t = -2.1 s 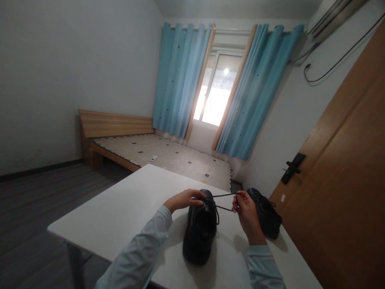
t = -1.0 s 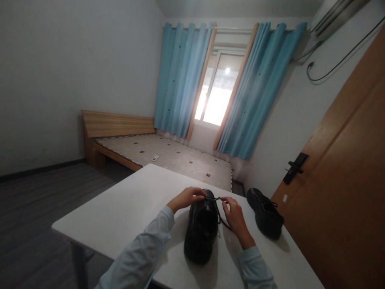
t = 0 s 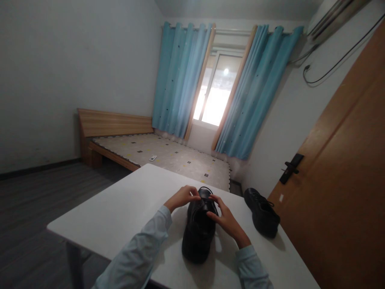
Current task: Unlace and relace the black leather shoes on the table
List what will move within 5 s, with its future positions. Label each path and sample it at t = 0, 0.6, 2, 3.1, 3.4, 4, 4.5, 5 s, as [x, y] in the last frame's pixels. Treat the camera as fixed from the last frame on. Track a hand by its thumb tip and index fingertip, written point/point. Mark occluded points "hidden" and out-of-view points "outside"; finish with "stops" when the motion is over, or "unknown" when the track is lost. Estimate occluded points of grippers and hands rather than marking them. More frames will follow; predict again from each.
black shoelace: [205, 190] [206, 190] [194, 180] [221, 201] [225, 200] [211, 195] stops
left hand: [201, 199]/[198, 199] [202, 192]/[199, 195] [189, 172]/[187, 177] [197, 199]/[199, 196] [197, 198]/[199, 196] [197, 199]/[198, 197] [196, 200]/[197, 197] [197, 196]/[197, 196]
right hand: [208, 213]/[210, 196] [208, 212]/[210, 196] [210, 212]/[210, 197] [238, 193]/[239, 195] [251, 193]/[253, 192] [214, 200]/[212, 193] [211, 206]/[212, 191] [206, 210]/[206, 197]

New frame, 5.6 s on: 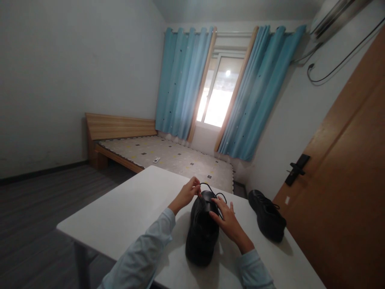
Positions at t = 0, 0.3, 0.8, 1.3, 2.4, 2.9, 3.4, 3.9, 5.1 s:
black shoelace: [206, 185] [208, 191] [196, 199] [197, 192] [183, 187] [184, 200] [170, 194] [180, 200] [164, 200]
left hand: [201, 187]/[200, 187] [201, 194]/[200, 194] [191, 201]/[193, 201] [193, 183]/[191, 185] [170, 169]/[170, 169] [185, 172]/[185, 171] [198, 199]/[196, 200] [189, 186]/[189, 191] [185, 201]/[186, 198]

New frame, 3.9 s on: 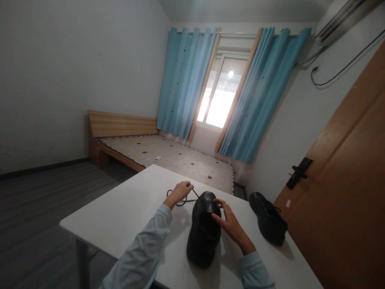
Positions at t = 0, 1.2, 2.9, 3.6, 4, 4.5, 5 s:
black shoelace: [183, 200] [167, 200] [140, 190] stops
left hand: [192, 186]/[191, 191] [187, 201]/[187, 198] [214, 221]/[214, 225] [212, 233]/[213, 233] [213, 232]/[213, 232] [217, 223]/[215, 224] [218, 220]/[220, 216]

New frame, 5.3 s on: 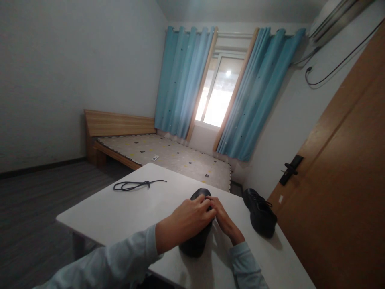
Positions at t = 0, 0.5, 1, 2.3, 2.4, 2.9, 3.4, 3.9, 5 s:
gray insole: hidden [198, 227] [179, 217] [207, 193] [208, 192] [214, 186] [188, 172] [147, 175] [143, 183]
left hand: [209, 216]/[211, 214] [190, 232]/[191, 236] [157, 214]/[166, 224] [196, 213]/[202, 214] [196, 212]/[203, 205] [200, 198]/[203, 194] [178, 184]/[177, 180] [140, 184]/[140, 180] [179, 197]/[178, 188]
right hand: [211, 201]/[206, 198] [211, 201]/[205, 198] [211, 202]/[206, 198] [212, 199]/[217, 187] [212, 199]/[218, 186] [216, 197]/[223, 186] [207, 205]/[206, 197] [206, 206]/[204, 201] [207, 205]/[204, 201]

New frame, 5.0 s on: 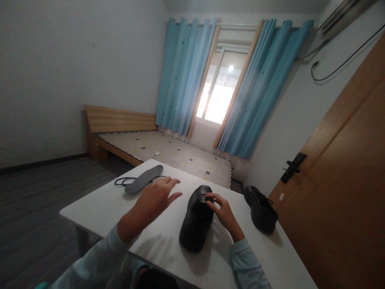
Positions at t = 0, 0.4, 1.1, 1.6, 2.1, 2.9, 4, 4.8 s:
black leather shoe: [197, 219] [198, 218] [198, 213] [178, 197] [154, 170] [144, 178] stops
black leather shoe: [261, 210] [261, 210] [261, 210] [261, 210] [261, 210] [261, 210] [259, 207] [244, 202]
left hand: [181, 193]/[180, 184] [204, 244]/[204, 225] [192, 225]/[198, 218] [168, 204]/[175, 198] [147, 177]/[146, 172] [137, 182]/[137, 178] [192, 204]/[194, 199] [195, 201]/[199, 202]
right hand: [208, 202]/[205, 197] [208, 202]/[205, 197] [209, 200]/[207, 192] [210, 200]/[207, 198] [209, 201]/[207, 201] [208, 202]/[206, 202] [267, 213]/[264, 212] [243, 197]/[244, 195]

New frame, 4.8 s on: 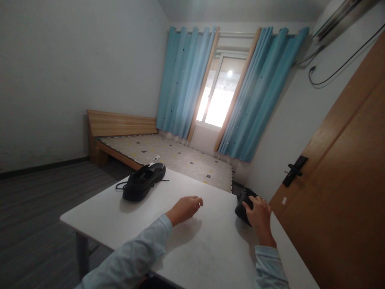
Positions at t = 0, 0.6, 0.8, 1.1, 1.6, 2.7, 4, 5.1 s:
black leather shoe: [247, 206] [206, 217] [201, 219] [200, 222] stops
black shoelace: [267, 204] [267, 204] [267, 204] [267, 204] [267, 204] [216, 203] [198, 191] [207, 207]
left hand: [197, 206]/[202, 207] [201, 193]/[201, 189] [203, 197]/[203, 192] [204, 204]/[204, 196] [205, 202]/[204, 196] [204, 208]/[207, 196] [192, 184]/[190, 186] [204, 208]/[206, 205]
right hand: [246, 201]/[247, 200] [201, 218]/[204, 222] [195, 225]/[198, 228] [192, 233]/[196, 229] [199, 222]/[204, 223] [225, 196]/[223, 200] [211, 211]/[208, 207] [209, 208]/[209, 206]

